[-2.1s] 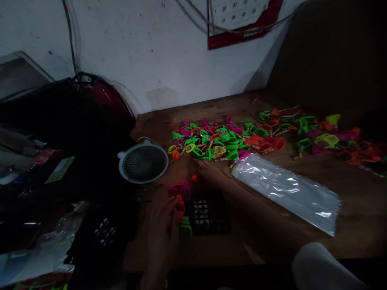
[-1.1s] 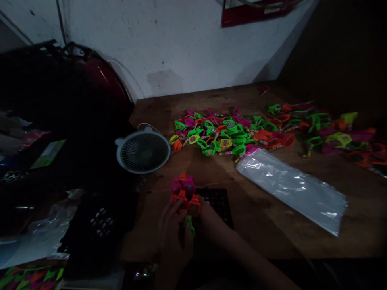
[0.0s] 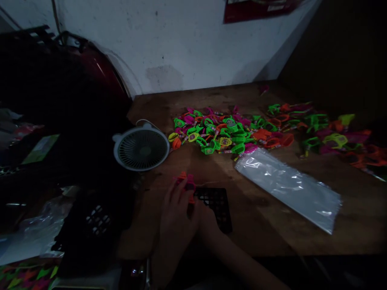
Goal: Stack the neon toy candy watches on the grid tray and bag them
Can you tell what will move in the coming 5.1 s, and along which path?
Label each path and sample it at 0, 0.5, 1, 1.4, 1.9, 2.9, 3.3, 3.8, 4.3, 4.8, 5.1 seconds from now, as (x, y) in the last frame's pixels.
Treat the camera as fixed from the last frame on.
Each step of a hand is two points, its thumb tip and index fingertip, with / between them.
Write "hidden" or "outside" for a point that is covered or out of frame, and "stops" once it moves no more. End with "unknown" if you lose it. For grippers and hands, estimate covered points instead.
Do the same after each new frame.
orange toy watch: (191, 199) (191, 194) (190, 187) (190, 187) (190, 187) (190, 187) (190, 187) hidden hidden hidden hidden
orange toy watch: hidden hidden (227, 135) (234, 172) (216, 199) (208, 212) (205, 218) stops
green toy watch: hidden hidden hidden hidden hidden hidden (243, 142) (233, 178) (206, 180) (215, 192) (215, 192)
green toy watch: hidden hidden hidden hidden hidden hidden hidden (240, 151) (240, 151) (240, 149) (252, 154)
left hand: (194, 200)/(194, 192) (190, 197)/(190, 188) (187, 196)/(187, 186) (194, 191)/(195, 180) (187, 203)/(193, 190) (197, 202)/(196, 194) (197, 206)/(195, 187) (198, 204)/(202, 193) (197, 203)/(200, 194) (193, 185)/(203, 173) (190, 193)/(201, 182)
right hand: (187, 210)/(184, 204) (202, 180)/(194, 177) (225, 147)/(217, 142) (241, 185)/(237, 182) (196, 209)/(195, 206) (217, 146)/(211, 143) (221, 146)/(219, 140) (196, 189)/(197, 187) (196, 192)/(192, 195) (228, 157)/(240, 149) (227, 164)/(227, 161)

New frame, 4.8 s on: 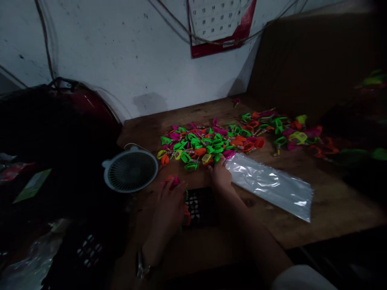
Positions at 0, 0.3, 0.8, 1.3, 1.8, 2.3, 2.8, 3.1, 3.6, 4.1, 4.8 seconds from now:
green toy watch: (218, 158) (224, 161) (187, 187) (179, 183) stops
green toy watch: (191, 167) (191, 167) (191, 167) (191, 167) (202, 171) (193, 188) (188, 192) (196, 186) (188, 191) stops
green toy watch: hidden hidden hidden (185, 160) (185, 160) (185, 160) (185, 160) (185, 160) (185, 160) (185, 160) (203, 204)
left hand: (180, 197)/(188, 185) (177, 205)/(185, 193) (177, 208)/(183, 196) (176, 204)/(177, 184) (176, 201)/(183, 186) (177, 201)/(181, 183) (177, 201)/(182, 191) (177, 199)/(183, 185) (178, 200)/(183, 185) (184, 196)/(189, 187) (177, 214)/(178, 200)
right hand: (211, 166)/(221, 158) (209, 173)/(210, 170) (183, 197)/(180, 196) (193, 180)/(185, 173) (201, 175)/(204, 173) (188, 197)/(188, 189) (186, 203)/(181, 197) (192, 198)/(189, 196) (188, 200)/(183, 199) (195, 179)/(192, 175) (191, 211)/(189, 208)

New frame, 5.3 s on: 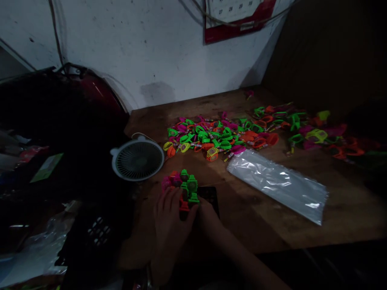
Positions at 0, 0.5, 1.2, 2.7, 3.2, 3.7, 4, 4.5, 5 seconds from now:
yellow toy watch: (212, 152) (212, 152) (211, 152) (200, 216) (196, 220) (186, 220) stops
orange toy watch: hidden hidden hidden (210, 160) (210, 160) (210, 160) (210, 160) (202, 175) (197, 178)
left hand: (192, 204)/(182, 190) (193, 200)/(185, 182) (189, 202)/(181, 189) (163, 194)/(167, 186) (183, 215)/(182, 204) (189, 215)/(182, 200) (186, 217)/(182, 204) (192, 182)/(193, 171) (193, 184)/(199, 172)
right hand: (190, 207)/(181, 201) (188, 208)/(180, 205) (218, 157)/(214, 148) (191, 224)/(192, 219) (194, 225)/(190, 222) (195, 211)/(187, 207) (222, 159)/(217, 157) (195, 186)/(192, 185) (202, 162)/(194, 157)

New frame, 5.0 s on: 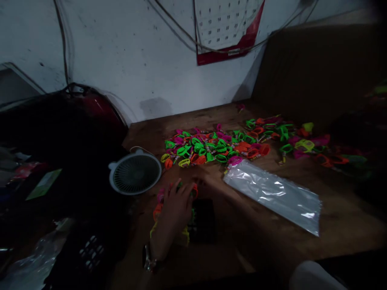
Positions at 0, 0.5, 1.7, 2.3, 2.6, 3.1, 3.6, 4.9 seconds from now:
orange toy watch: (201, 160) (215, 184) (214, 181) (197, 205) (193, 206) (191, 206) (187, 206) (187, 206)
green toy watch: hidden hidden (218, 167) (218, 167) (218, 167) (220, 165) (229, 204) hidden
left hand: (189, 195)/(196, 184) (189, 197)/(193, 185) (183, 219)/(189, 208) (188, 219)/(191, 205) (191, 216)/(188, 201) (196, 209)/(198, 203) (178, 218)/(180, 206) (195, 228)/(191, 216)
right hand: (198, 173)/(191, 168) (214, 183)/(211, 180) (206, 197)/(204, 194) (191, 214)/(184, 208) (189, 215)/(181, 213) (207, 168)/(209, 164) (210, 213)/(208, 207) unknown

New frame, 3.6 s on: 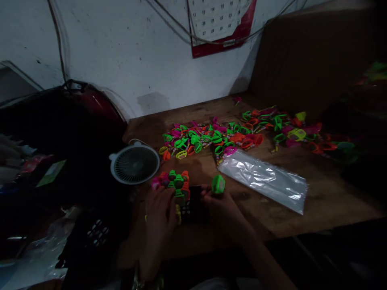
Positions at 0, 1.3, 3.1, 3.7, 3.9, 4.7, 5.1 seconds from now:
green toy watch: (218, 185) hidden hidden (179, 208) stops
green toy watch: (219, 150) (219, 150) (210, 151) (191, 175) (190, 179) (181, 183) (181, 183)
pink toy watch: (230, 151) (230, 151) (230, 151) (230, 151) (230, 151) (229, 148) (210, 165)
left hand: (173, 200)/(175, 190) (190, 209)/(186, 199) (185, 188)/(178, 176) (183, 183)/(181, 168) (183, 183)/(180, 167) (182, 182)/(181, 175) (164, 180)/(170, 174)

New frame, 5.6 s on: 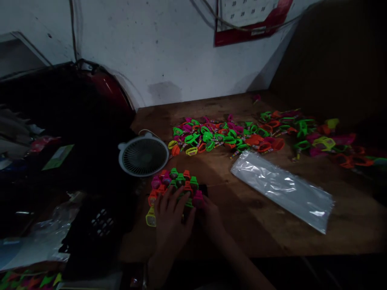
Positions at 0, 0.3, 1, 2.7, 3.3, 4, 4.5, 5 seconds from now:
yellow toy watch: (192, 151) (192, 151) (192, 156) (197, 223) stops
orange toy watch: hidden hidden hidden (206, 176) (225, 173) (203, 182) (198, 180) (198, 180)
green toy watch: hidden hidden hidden (214, 183) (216, 182) (219, 180) (214, 176) (221, 197)
left hand: (190, 208)/(189, 194) (196, 201)/(196, 185) (198, 200)/(199, 195) (192, 223)/(197, 208) (174, 216)/(180, 205) (202, 184)/(207, 172) (199, 180)/(199, 172) (194, 200)/(196, 188)
right hand: (195, 206)/(189, 202) (192, 208)/(185, 204) (200, 151)/(197, 151) (215, 173)/(208, 167) (210, 182)/(210, 180) (200, 190)/(193, 187) (220, 176)/(214, 174) (206, 204)/(203, 197)

